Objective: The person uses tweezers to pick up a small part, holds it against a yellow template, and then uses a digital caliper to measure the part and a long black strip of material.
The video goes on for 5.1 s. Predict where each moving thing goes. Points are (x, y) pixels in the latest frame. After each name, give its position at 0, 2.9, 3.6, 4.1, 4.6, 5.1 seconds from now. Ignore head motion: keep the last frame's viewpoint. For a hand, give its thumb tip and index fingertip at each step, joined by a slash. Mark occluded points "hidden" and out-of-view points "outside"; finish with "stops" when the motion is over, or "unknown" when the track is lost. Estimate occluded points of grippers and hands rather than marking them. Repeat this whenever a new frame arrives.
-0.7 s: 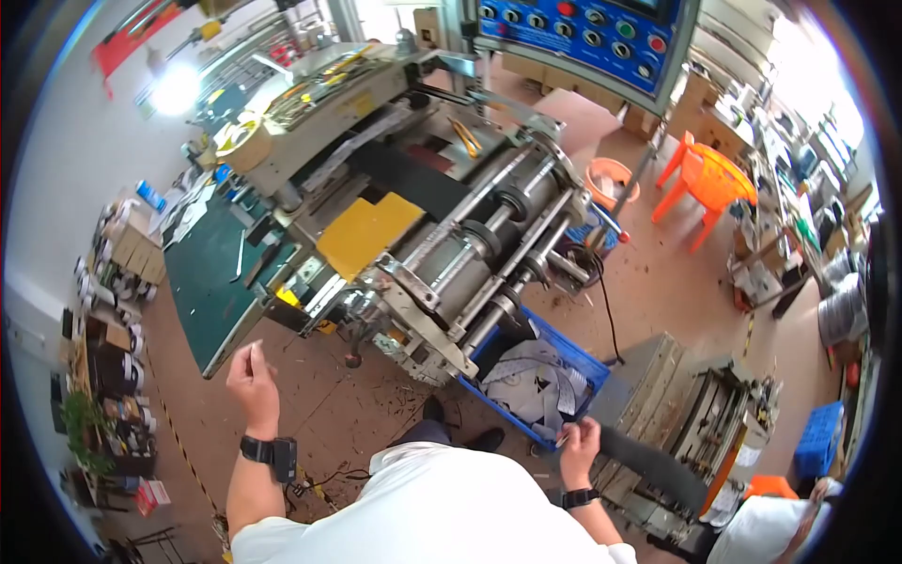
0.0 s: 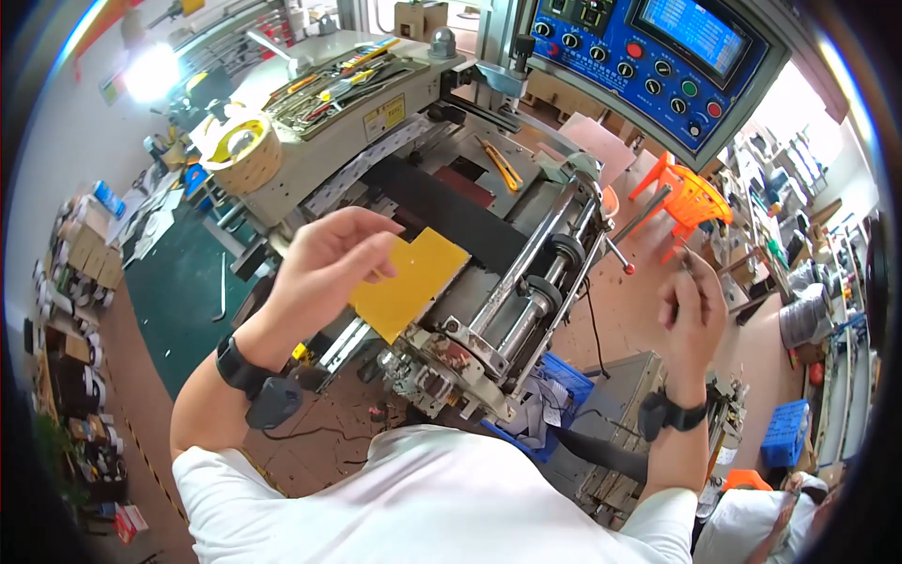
metal tweezers: (686, 262) (488, 239) (483, 240) (482, 238) (482, 236) (501, 233)
left hand: (379, 233)/(393, 231) (432, 265)/(450, 237) unknown
right hand: (683, 273)/(677, 255) (484, 241)/(491, 240) (487, 237)/(490, 245) (486, 236)/(490, 247) (487, 234)/(489, 246) (493, 222)/(490, 239)

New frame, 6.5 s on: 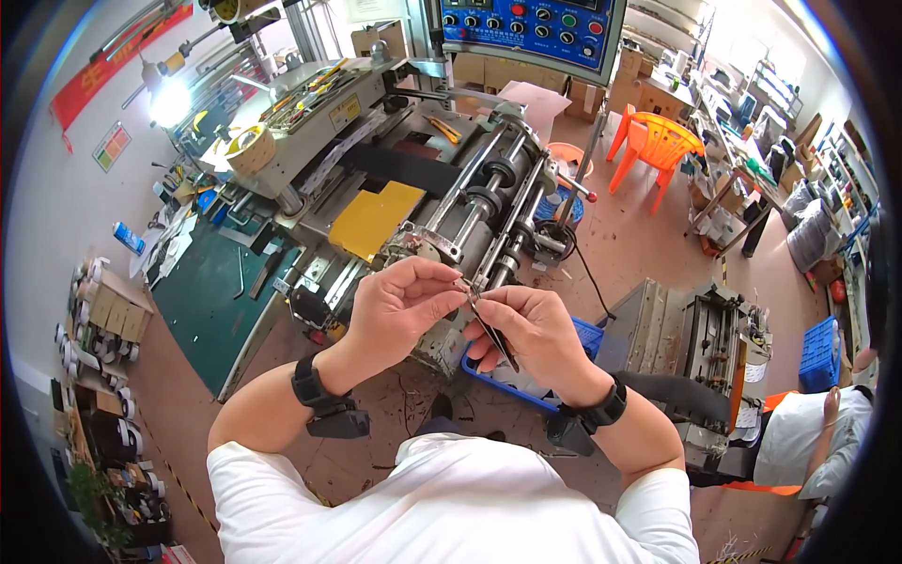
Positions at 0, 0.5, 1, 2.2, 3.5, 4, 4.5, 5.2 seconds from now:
metal tweezers: (493, 334) (451, 337) (487, 365) (619, 436) hidden hidden hidden hidden
small black die-cut part: (468, 290) (430, 293) hidden hidden hidden hidden hidden hidden
left hand: (456, 299)/(455, 276) (417, 291)/(420, 281) (284, 152)/(294, 150) (507, 356)/(511, 348) (578, 431)/(577, 430) (636, 440)/(633, 440) (693, 431)/(691, 432) (700, 439)/(697, 439)
right hand: (484, 301)/(468, 310) (439, 304)/(429, 309) (481, 340)/(471, 344) (612, 434)/(611, 434) (656, 510)/(674, 505) (662, 482)/(673, 473) (696, 467)/(699, 457) (698, 476)/(699, 467)

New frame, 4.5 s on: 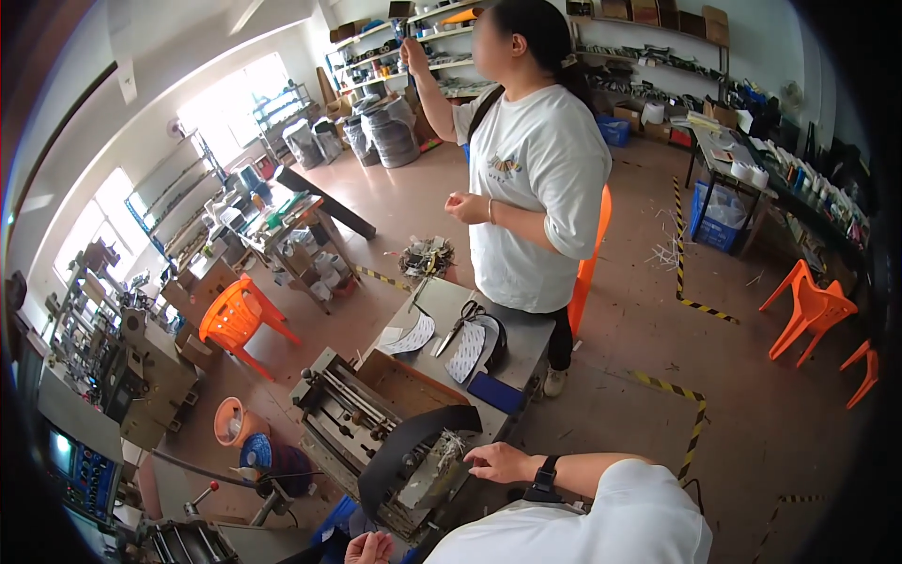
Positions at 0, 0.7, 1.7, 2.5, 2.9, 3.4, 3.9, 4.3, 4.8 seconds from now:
left hand: (370, 535)/(373, 534) (384, 527)/(389, 524) unknown
right hand: (472, 470)/(467, 458) (472, 484)/(467, 473) (492, 468)/(487, 458) unknown

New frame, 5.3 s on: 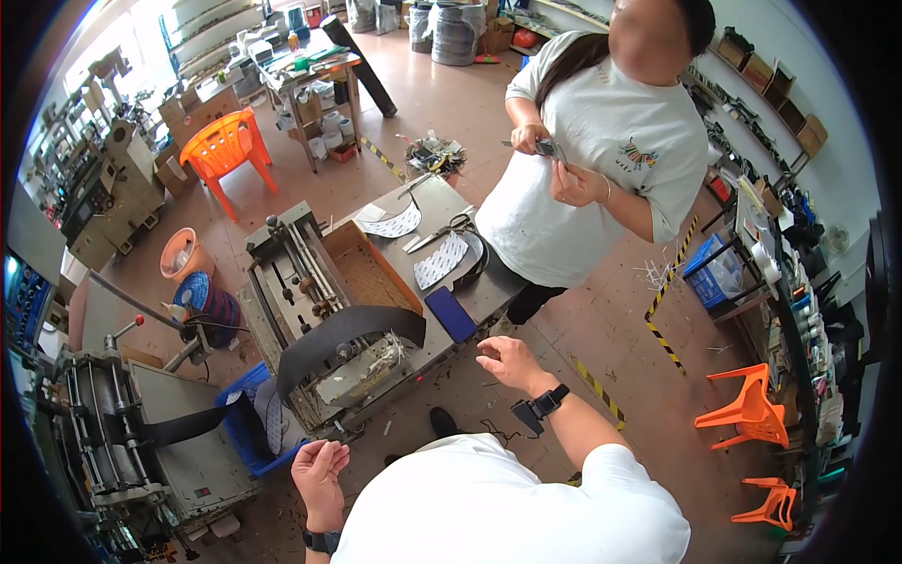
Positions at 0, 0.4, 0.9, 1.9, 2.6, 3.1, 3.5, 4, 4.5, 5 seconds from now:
small black die-cut part: hidden hidden hidden (329, 445) (339, 455) (337, 461) (332, 463) (327, 457) (245, 399) (205, 319)
digital caliper: (545, 147) (545, 147) (545, 147) (283, 438) (232, 492) (232, 515) (233, 522) (228, 516) (188, 466) (190, 318)
left hand: (325, 444)/(325, 443) (327, 445)/(326, 442) (325, 444)/(324, 442) (331, 451)/(326, 447) (338, 461)/(337, 455) (337, 466)/(338, 461) (333, 470)/(335, 465) (322, 464)/(329, 459) (237, 405)/(254, 398) (200, 328)/(219, 321)
right hand: (480, 359)/(482, 347) (487, 355)/(489, 343) (505, 266)/(501, 236) (396, 384)/(367, 366) (358, 419)/(314, 387) (363, 437)/(312, 408) (364, 443)/(315, 413) (363, 437)/(315, 403) (298, 362)/(240, 334) (268, 277)/(210, 234)

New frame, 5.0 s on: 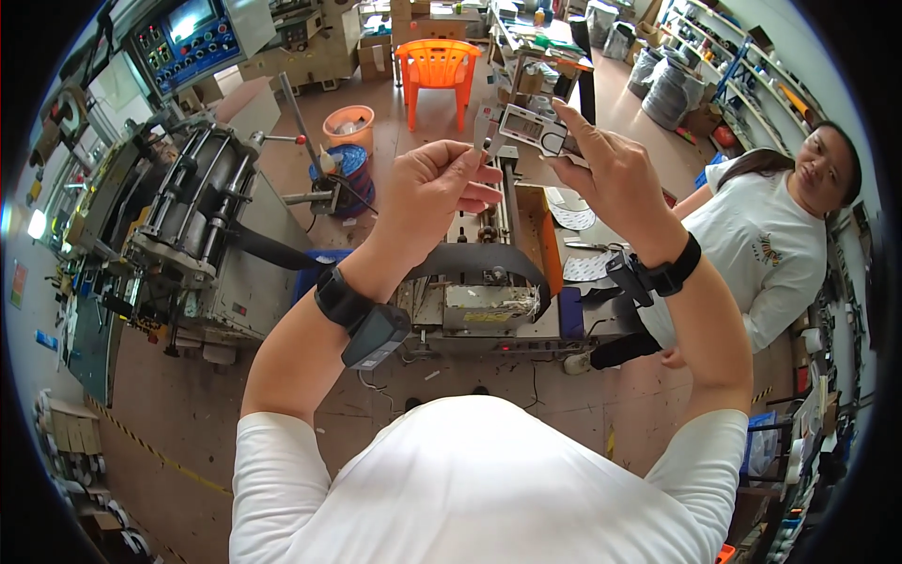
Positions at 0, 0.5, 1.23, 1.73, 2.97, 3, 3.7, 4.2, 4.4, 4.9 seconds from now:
small black die-cut part: (482, 149) (491, 125) (470, 71) (473, 52) outside outside (501, 6) (500, 16) (498, 23) (498, 30)
digital caliper: (530, 130) (538, 106) (520, 46) (524, 27) outside outside outside (556, 1) (554, 12) (552, 18)
left hand: (476, 151)/(487, 160) (481, 126)/(495, 138) (465, 72)/(478, 83) (467, 53)/(480, 64) (492, 1)/(505, 9) (491, 2)/(505, 9) (493, 7)/(505, 18) (491, 18)/(502, 28) (490, 26)/(500, 34) (494, 30)/(505, 42)
right hand: (556, 162)/(554, 101) (561, 146)/(562, 87) (551, 88)/(550, 29) (553, 71)/(552, 9) (581, 32)/outside (581, 32)/outside (579, 38)/outside (578, 44)/outside (575, 53)/(584, 1) (568, 58)/(578, 10)

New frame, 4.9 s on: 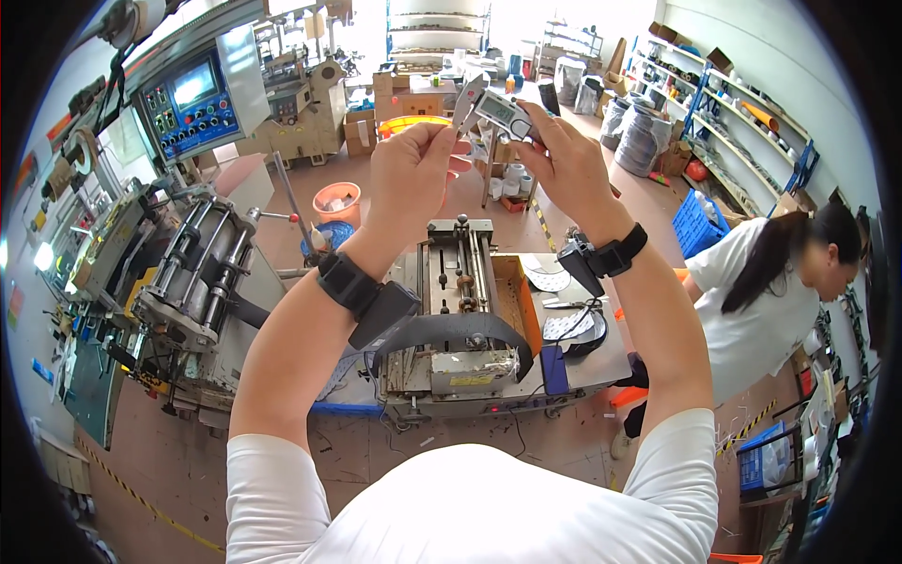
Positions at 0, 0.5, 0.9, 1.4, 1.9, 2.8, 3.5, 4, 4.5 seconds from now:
small black die-cut part: (455, 128) (446, 115) (474, 93) (469, 98) (465, 103) (464, 109) hidden hidden hidden
digital caliper: (499, 111) (531, 80) (521, 87) (513, 90) (510, 92) (509, 102) (603, 169) (678, 207) (686, 220)
left hand: (451, 130)/(462, 138) (441, 120)/(453, 125) (465, 91)/(476, 104) (460, 101)/(471, 111) (458, 104)/(468, 110) (457, 112)/(467, 118) (330, 323)/(340, 326) (342, 487)/(338, 492) (351, 461)/(350, 468)
right hand: (515, 145)/(520, 100) (533, 117)/(551, 85) (529, 124)/(543, 89) (522, 129)/(537, 90) (523, 130)/(534, 89) (522, 138)/(533, 96) (600, 198)/(603, 184) (673, 232)/(657, 214) (682, 245)/(668, 228)

